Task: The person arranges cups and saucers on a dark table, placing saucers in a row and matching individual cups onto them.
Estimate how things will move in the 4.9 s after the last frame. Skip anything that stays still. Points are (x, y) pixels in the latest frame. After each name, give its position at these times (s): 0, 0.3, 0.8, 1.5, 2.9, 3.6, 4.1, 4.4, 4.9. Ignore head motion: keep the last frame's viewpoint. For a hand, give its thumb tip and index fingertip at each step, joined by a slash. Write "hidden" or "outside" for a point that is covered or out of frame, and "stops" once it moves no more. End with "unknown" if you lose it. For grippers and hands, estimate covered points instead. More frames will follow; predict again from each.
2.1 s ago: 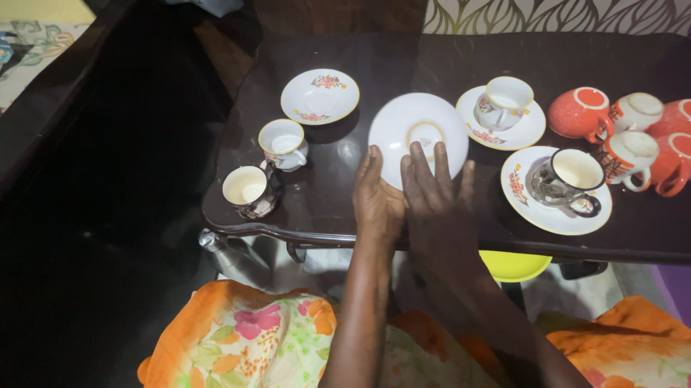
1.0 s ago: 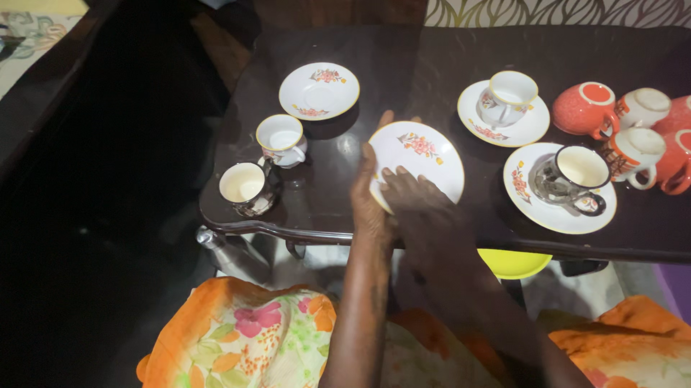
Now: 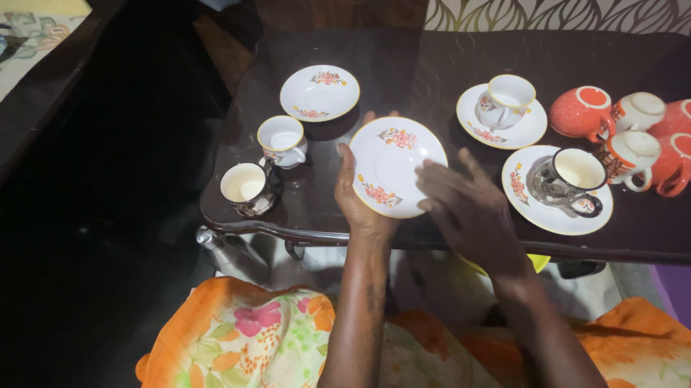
white floral saucer: (396, 167) (416, 173) (425, 176) (402, 172) (420, 118) (400, 84) stops
white floral teacup: (504, 101) (504, 101) (504, 101) (504, 101) (504, 101) (504, 101) (504, 101) (508, 94) (450, 106)
left hand: (337, 147)/(374, 116) (370, 144)/(403, 116) (382, 145)/(416, 124) (342, 150)/(380, 120) (365, 152)/(391, 133) (372, 155)/(389, 132) (361, 153)/(386, 133) (364, 154)/(386, 133) (364, 161)/(380, 136)
right hand: (425, 203)/(421, 183) (400, 205)/(432, 145) (386, 229)/(402, 159) (373, 256)/(383, 198) (422, 156)/(411, 127) (399, 118)/(393, 96) (414, 122)/(408, 90) (491, 110)/(500, 97) (454, 125)/(455, 108)

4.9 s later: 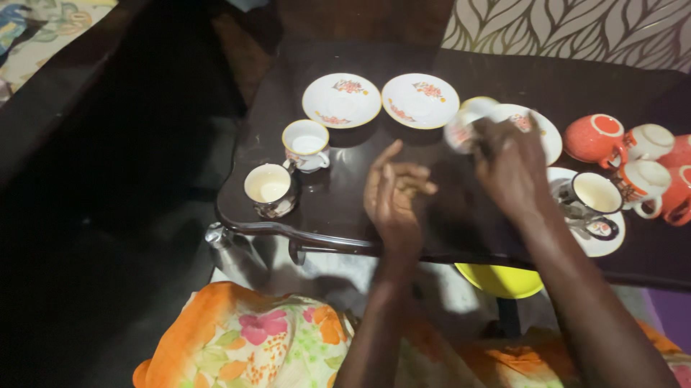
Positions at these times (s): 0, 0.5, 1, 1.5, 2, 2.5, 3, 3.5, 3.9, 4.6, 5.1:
white floral teacup: (472, 124) (374, 164) (368, 166) stops
white floral saucer: (521, 136) (521, 136) (520, 132) (521, 128) (485, 186) (469, 183) (481, 181) (457, 174) (457, 175) (470, 188) (454, 180)
left hand: (389, 169)/(404, 147) (392, 181)/(403, 169) (435, 177)/(443, 165) (455, 168)/(453, 149) (426, 140)/(468, 149) (425, 154)/(454, 146) (434, 153)/(473, 149) (409, 147)/(439, 140) (402, 143)/(446, 129) (431, 157)/(464, 152) (392, 144)/(443, 144)
right hand: (474, 142)/(477, 126) (387, 200)/(377, 186) (476, 156)/(487, 119) (499, 164)/(498, 144) (442, 251)/(461, 197) (446, 214)/(478, 173) (439, 214)/(478, 159) (436, 249)/(438, 200) (462, 206)/(466, 181) (440, 216)/(475, 162) (463, 236)/(455, 199)

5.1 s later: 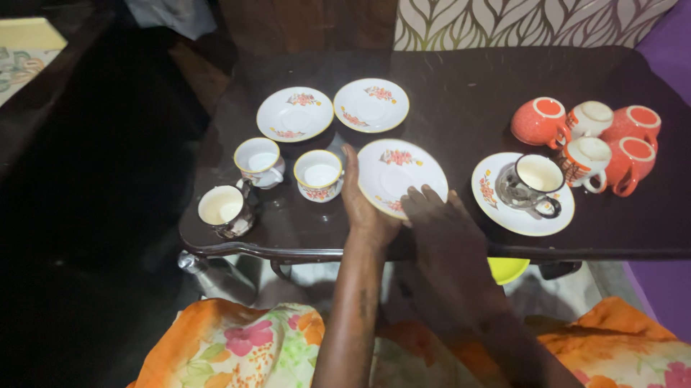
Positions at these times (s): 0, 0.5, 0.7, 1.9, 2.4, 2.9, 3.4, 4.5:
white floral saucer: (402, 179) (440, 179) (441, 185) (418, 166) (421, 167) (411, 166) (409, 169) (431, 168)
left hand: (341, 150)/(393, 144) (383, 155)/(423, 151) (404, 162)/(437, 158) (377, 154)/(411, 142) (394, 164)/(412, 151) (366, 150)/(402, 146) (363, 153)/(403, 144) (376, 158)/(396, 143)
right hand: (419, 231)/(405, 197) (495, 164)/(485, 145) (482, 169)/(480, 142) (414, 195)/(433, 154) (400, 211)/(430, 151) (388, 225)/(394, 177) (394, 213)/(432, 154) (461, 184)/(452, 154)

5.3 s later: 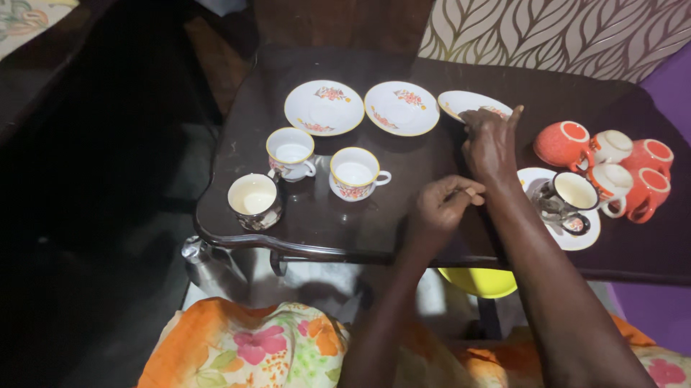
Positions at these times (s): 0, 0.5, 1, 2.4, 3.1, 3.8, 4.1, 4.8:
black patterned cup: (567, 199) (567, 199) (567, 199) (585, 179) (452, 218) (445, 224) (459, 219) (460, 206)
left hand: (470, 191)/(479, 189) (466, 191)/(479, 192) (471, 198)/(483, 204) (517, 216)/(508, 187) (423, 188)/(443, 179) (456, 208)/(444, 184) (448, 188)/(449, 184) (468, 202)/(456, 180)
right hand: (473, 138)/(463, 115) (471, 139)/(462, 122) (465, 153)/(463, 113) (580, 190)/(583, 191) (451, 239)/(451, 220) (463, 229)/(449, 224) (456, 245)/(466, 227) (472, 221)/(466, 218)

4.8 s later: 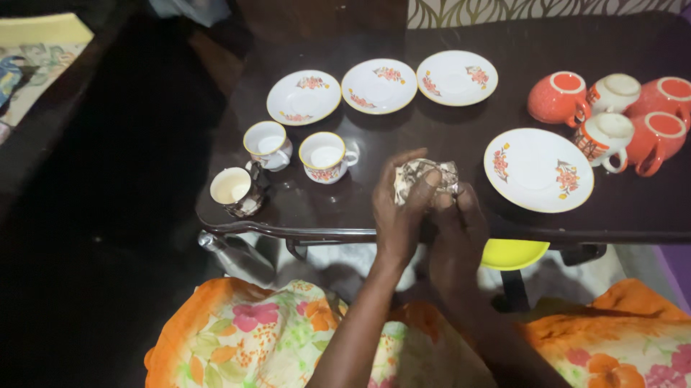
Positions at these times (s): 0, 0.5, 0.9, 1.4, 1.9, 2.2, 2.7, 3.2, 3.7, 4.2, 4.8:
black patterned cup: (425, 183) (427, 187) (422, 187) (374, 198) (314, 198) (299, 188) (295, 182) stops
white floral saucer: (539, 170) (539, 170) (539, 170) (539, 170) (539, 170) (539, 170) (539, 170) (539, 170) (529, 174) (454, 171) (467, 165)
black patterned cup: (236, 191) (236, 191) (236, 191) (236, 191) (236, 191) (249, 189) (258, 183) (247, 183) stops
left hand: (428, 178)/(422, 158) (430, 174)/(424, 157) (401, 164)/(418, 162) (326, 176)/(338, 156) (204, 205)/(201, 189) (229, 194)/(216, 181) (242, 184)/(232, 173) (331, 204)/(307, 176) (464, 186)/(449, 160) (414, 153)/(442, 161) (426, 135)/(458, 148)
right hand: (445, 198)/(441, 195) (457, 191)/(446, 185) (406, 215)/(416, 197) (378, 241)/(374, 220) (316, 218)/(306, 208) (299, 212)/(288, 196) (296, 208)/(280, 184) (444, 181)/(459, 140) (504, 196)/(495, 169) (431, 230)/(431, 173) (432, 221)/(439, 168)

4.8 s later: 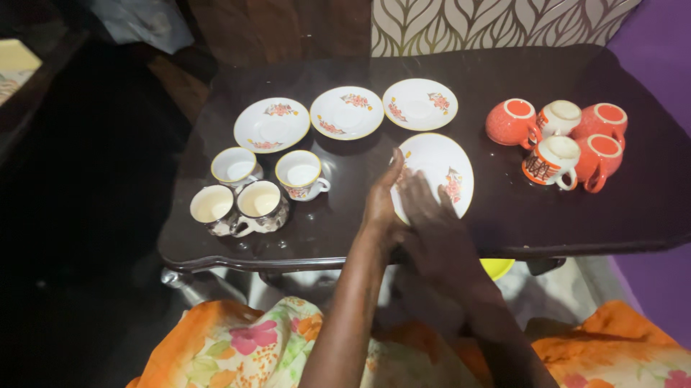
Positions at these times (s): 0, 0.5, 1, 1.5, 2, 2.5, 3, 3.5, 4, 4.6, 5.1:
white floral teacup: (300, 175) (300, 175) (300, 175) (300, 175) (300, 175) (300, 175) (300, 175) (293, 168) (343, 177) (481, 148) (467, 145)
white floral saucer: (432, 180) (429, 184) (418, 181) (420, 182) (417, 178) (455, 157) stops
left hand: (391, 152)/(423, 163) (387, 160)/(421, 166) (372, 163)/(415, 159) (380, 162)/(420, 155) (382, 162)/(414, 155) (415, 173)/(424, 157) (429, 197)/(418, 168) (301, 200)/(302, 172) (343, 188)/(323, 160) (453, 207)/(431, 165) (455, 216)/(435, 176)
right hand: (401, 238)/(405, 184) (400, 234)/(390, 189) (402, 224)/(423, 187) (397, 213)/(423, 165) (443, 222)/(417, 187) (474, 200)/(450, 171) (459, 206)/(434, 174) (315, 192)/(302, 169) (360, 201)/(352, 190) (500, 168)/(492, 150) (480, 170)/(470, 148)

